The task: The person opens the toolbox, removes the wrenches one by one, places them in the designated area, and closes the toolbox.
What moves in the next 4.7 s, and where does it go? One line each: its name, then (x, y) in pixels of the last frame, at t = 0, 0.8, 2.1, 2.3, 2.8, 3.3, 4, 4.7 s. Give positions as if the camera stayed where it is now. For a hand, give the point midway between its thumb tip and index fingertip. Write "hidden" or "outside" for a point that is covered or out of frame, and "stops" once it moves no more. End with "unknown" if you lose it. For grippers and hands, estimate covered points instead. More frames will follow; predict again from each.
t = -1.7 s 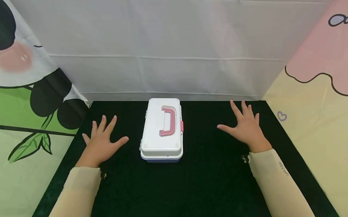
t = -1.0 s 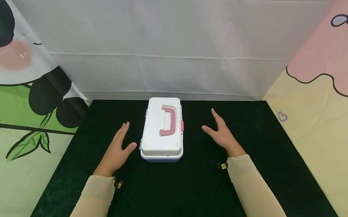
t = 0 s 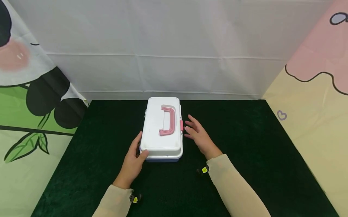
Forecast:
right hand: (182, 120) (174, 123) (174, 123) (174, 123) (174, 123) (175, 123) (175, 123) (172, 124)

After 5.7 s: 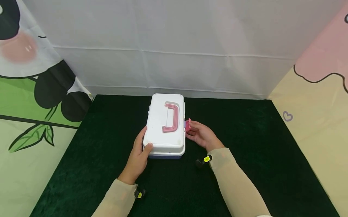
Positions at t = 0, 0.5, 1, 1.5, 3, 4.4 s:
right hand: (183, 120) (186, 121) (189, 123) (190, 128) (176, 146) (174, 143)

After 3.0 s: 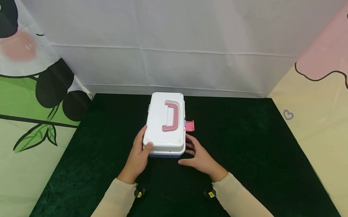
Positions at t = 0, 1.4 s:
left hand: (145, 132) (172, 134)

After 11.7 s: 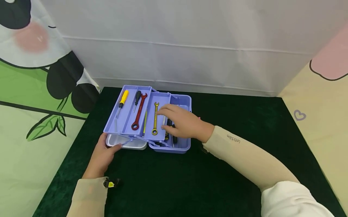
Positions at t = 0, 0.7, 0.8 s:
right hand: (155, 120) (134, 111) (131, 110)

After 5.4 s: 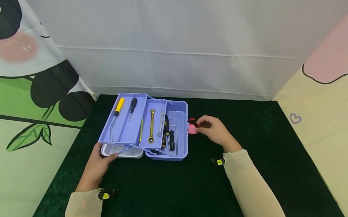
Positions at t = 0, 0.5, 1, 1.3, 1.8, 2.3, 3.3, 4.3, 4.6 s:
red combination wrench: (196, 124) (202, 129) (203, 137) stops
right hand: (191, 126) (195, 128) (197, 130) (197, 130) (195, 131) (195, 130) (198, 130) (164, 111) (147, 114)

